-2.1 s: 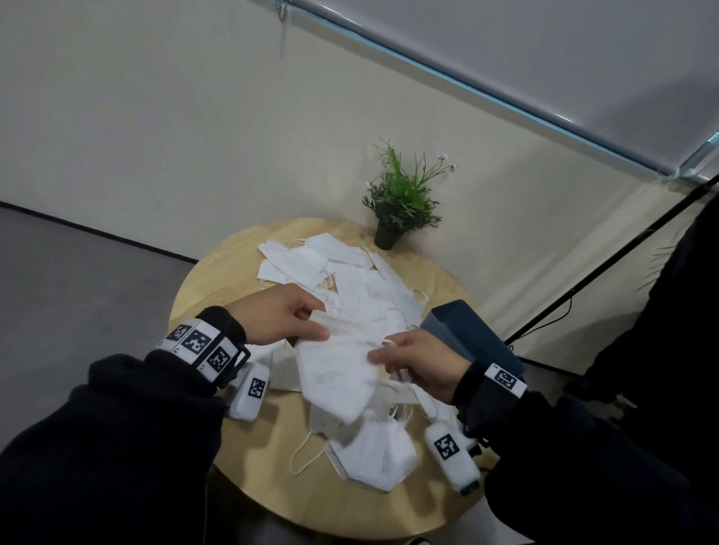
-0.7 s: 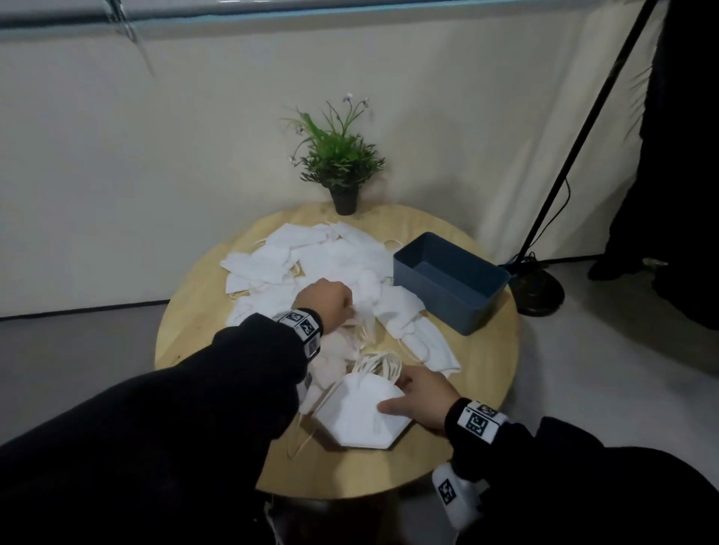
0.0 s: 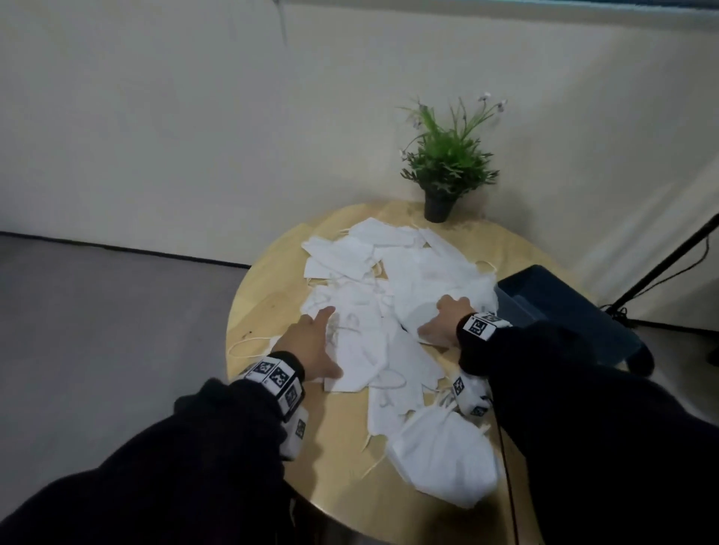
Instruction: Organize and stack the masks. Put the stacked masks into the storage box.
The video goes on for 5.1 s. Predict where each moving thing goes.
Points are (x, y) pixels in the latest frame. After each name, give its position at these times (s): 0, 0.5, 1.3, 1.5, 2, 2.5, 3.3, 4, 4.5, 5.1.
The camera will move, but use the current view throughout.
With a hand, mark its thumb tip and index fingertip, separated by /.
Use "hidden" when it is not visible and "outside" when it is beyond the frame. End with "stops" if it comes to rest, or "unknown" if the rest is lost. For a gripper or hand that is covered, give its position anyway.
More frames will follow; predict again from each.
stack of white folded masks: (444, 457) (444, 457) (444, 457) (444, 457) (444, 457) (444, 457) (456, 444) (463, 426) (471, 409) (521, 287)
white folded mask: (357, 343) (349, 300) (385, 384) (383, 388) (375, 378) (455, 437) (457, 439) (463, 429) hidden hidden
white folded mask: (421, 303) (422, 315) (447, 390) (442, 405) hidden hidden hidden hidden hidden hidden
left hand: (339, 376)/(332, 307) (340, 283)/(334, 257) (397, 330)/(394, 320) (399, 336)/(400, 318) (391, 342)/(365, 338) (434, 426)/(426, 414) (419, 484)/(416, 421) (435, 468)/(443, 377) (467, 446)/(440, 381) (479, 298)/(485, 265)
right hand: (419, 332)/(443, 314) (424, 304)/(430, 309) (429, 363)/(438, 335) (412, 357)/(414, 358) (421, 339)/(434, 352) (487, 388)/(488, 373) (479, 507)/(478, 447) (472, 469)/(486, 395) (455, 462)/(477, 401) (523, 372)/(553, 335)

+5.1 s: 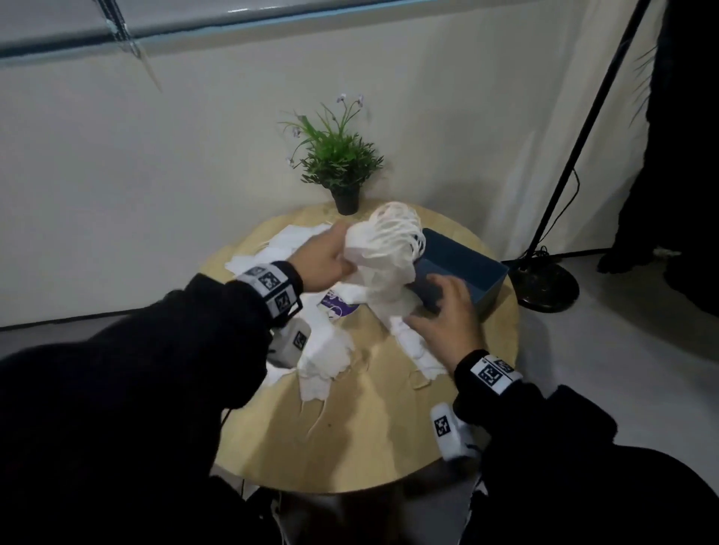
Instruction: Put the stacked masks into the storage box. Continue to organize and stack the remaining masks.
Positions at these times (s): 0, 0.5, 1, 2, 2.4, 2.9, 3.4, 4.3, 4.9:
stack of white folded masks: (382, 249) (454, 265) (456, 262) (436, 258) stops
dark blue storage box: (461, 272) (455, 292) (458, 290) (453, 285) stops
white folded mask: hidden hidden hidden (278, 317) (281, 299) (349, 293) (388, 275) (370, 266) (362, 307)
white folded mask: hidden hidden hidden hidden hidden hidden (345, 272) (350, 265) (353, 302)
left hand: (352, 268)/(352, 239) (426, 266)/(432, 236) (426, 256)/(428, 229) (278, 346)/(253, 309) (263, 303)/(263, 301) (323, 342)/(338, 331) (344, 303)/(327, 271) (343, 255)/(343, 230) (334, 296)/(340, 263)
right hand: (403, 318)/(424, 282) (460, 311)/(474, 298) (458, 311)/(473, 299) (362, 345)/(368, 326) (339, 350)/(344, 350) (362, 289)/(367, 299) (395, 266)/(404, 266) (361, 270)/(364, 288) (364, 297)/(371, 299)

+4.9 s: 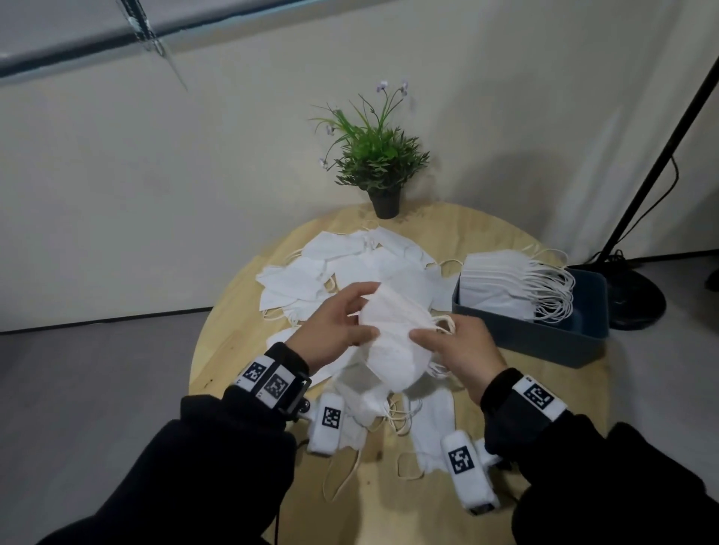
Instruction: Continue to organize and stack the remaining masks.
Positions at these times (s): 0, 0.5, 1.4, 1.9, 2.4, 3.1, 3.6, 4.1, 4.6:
white folded mask: (407, 343) (494, 251) (490, 285) hidden hidden hidden hidden hidden hidden
white folded mask: (395, 335) (489, 256) (489, 289) (491, 292) (491, 292) (491, 292) hidden hidden hidden
white folded mask: hidden (350, 284) (347, 285) (400, 342) (398, 356) (411, 339) (458, 321) (442, 321) (422, 327)
white folded mask: hidden hidden hidden hidden hidden hidden (362, 340) (364, 339) (329, 316)
bunch of white masks: hidden hidden hidden (380, 255) (400, 253) (373, 211) (378, 372) stops
left hand: (373, 329)/(381, 289) (331, 304)/(336, 282) (332, 271)/(331, 273) (363, 303)/(364, 308) (386, 271)/(386, 225) (354, 230)/(350, 213) (341, 349)/(337, 344) (353, 349)/(356, 308) (306, 288)/(301, 288)
right hand: (410, 332)/(419, 334) (507, 266)/(516, 274) (521, 305)/(532, 295) (409, 345)/(402, 345) (410, 362)/(403, 349) (425, 347)/(416, 335) (466, 341)/(465, 312) (455, 333)/(450, 311) (441, 331)/(430, 330)

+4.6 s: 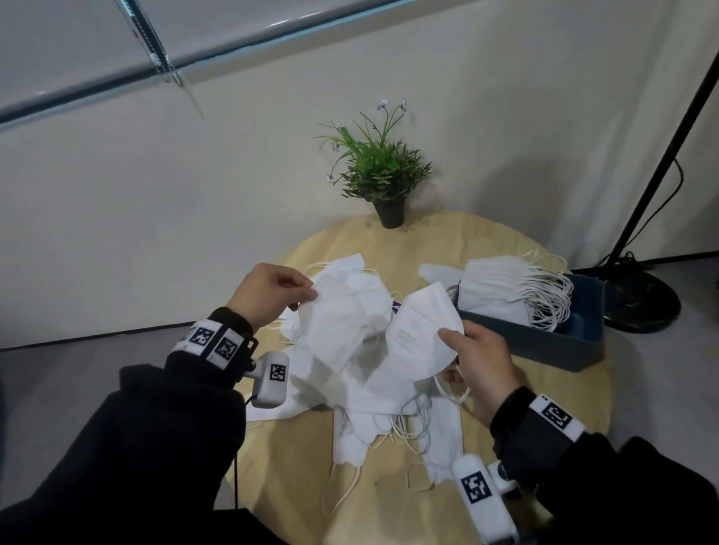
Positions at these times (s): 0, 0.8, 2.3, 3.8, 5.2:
white folded mask: (424, 331) (417, 342) (501, 301) hidden hidden
white folded mask: (335, 323) (404, 344) (502, 305) (488, 301) hidden
white folded mask: hidden hidden hidden (369, 317) (434, 307)
left hand: (314, 297)/(308, 297) (362, 358)/(385, 348) (472, 300)/(487, 287) (369, 306)/(361, 306) (377, 264)/(384, 262)
right hand: (442, 335)/(431, 335) (420, 351)/(413, 331) (516, 313)/(506, 302) (422, 315)/(428, 306) (457, 304)/(444, 296)

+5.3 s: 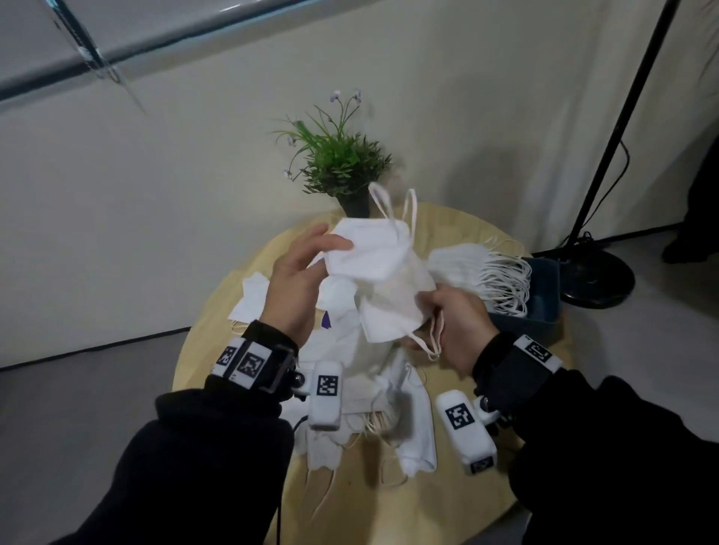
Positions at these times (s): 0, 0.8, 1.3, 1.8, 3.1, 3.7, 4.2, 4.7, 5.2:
white folded mask: (393, 301) (378, 327) (462, 283) (467, 283) (467, 288) (445, 284) hidden hidden hidden
white folded mask: (367, 249) (370, 315) (459, 285) (463, 286) (465, 291) (443, 288) (445, 286) hidden hidden
white folded mask: hidden hidden hidden hidden (332, 289) (332, 289) (332, 289) (328, 259) (382, 293)
left hand: (339, 262)/(344, 248) (374, 289)/(374, 270) (437, 270)/(436, 259) (440, 264)/(439, 256) (444, 297)/(444, 268) (309, 291)/(306, 274) (331, 286)/(294, 268) (320, 265)/(317, 246) (258, 319)/(260, 300)
right hand: (418, 300)/(407, 292) (406, 351)/(399, 336) (516, 273)/(512, 265) (526, 274)/(523, 258) (493, 307)/(488, 311) (451, 285)/(452, 267) (360, 317)/(355, 312) (350, 296)/(373, 275) (394, 287)/(399, 296)

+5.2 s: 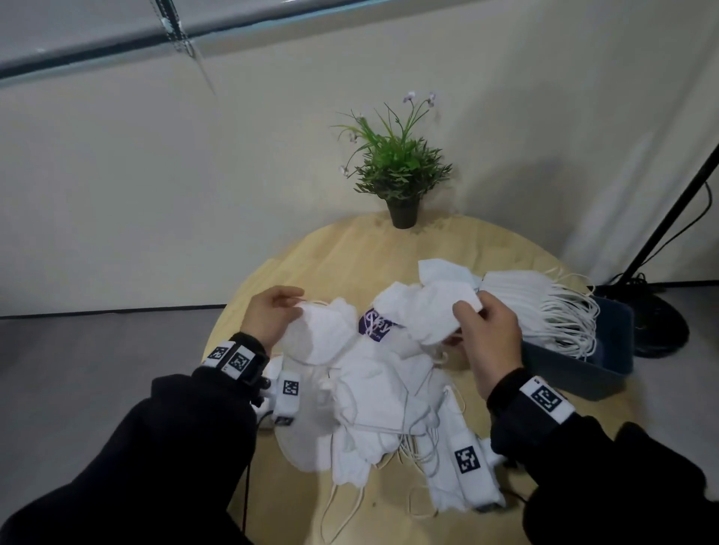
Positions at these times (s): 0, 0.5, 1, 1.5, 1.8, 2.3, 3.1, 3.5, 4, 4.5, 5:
white folded mask: (438, 311) (434, 337) (439, 322) (415, 305) (418, 316) (433, 317) (439, 338) (473, 323) (524, 311) (530, 321) (522, 315)
white folded mask: (320, 331) (363, 352) (419, 326) (397, 312) (402, 322) (412, 324) (433, 341) (471, 328) (523, 315) (528, 325) (520, 319)
left hand: (298, 315)/(303, 296) (353, 357)/(349, 345) (399, 328)/(397, 330) (380, 320)/(383, 300) (380, 328)/(384, 327) (393, 337)/(401, 318) (411, 320)/(414, 270) (435, 309)/(440, 295) (490, 290)/(492, 283) (468, 313)/(502, 297) (486, 289)/(502, 288)
right hand: (455, 308)/(457, 319) (445, 324)/(442, 320) (452, 314)/(439, 301) (428, 362)/(422, 364) (472, 320)/(485, 334) (448, 348)/(461, 345) (463, 348)/(468, 337) (534, 327)/(547, 330) (579, 328)/(583, 323) (575, 337)/(558, 330) (584, 331)/(567, 326)

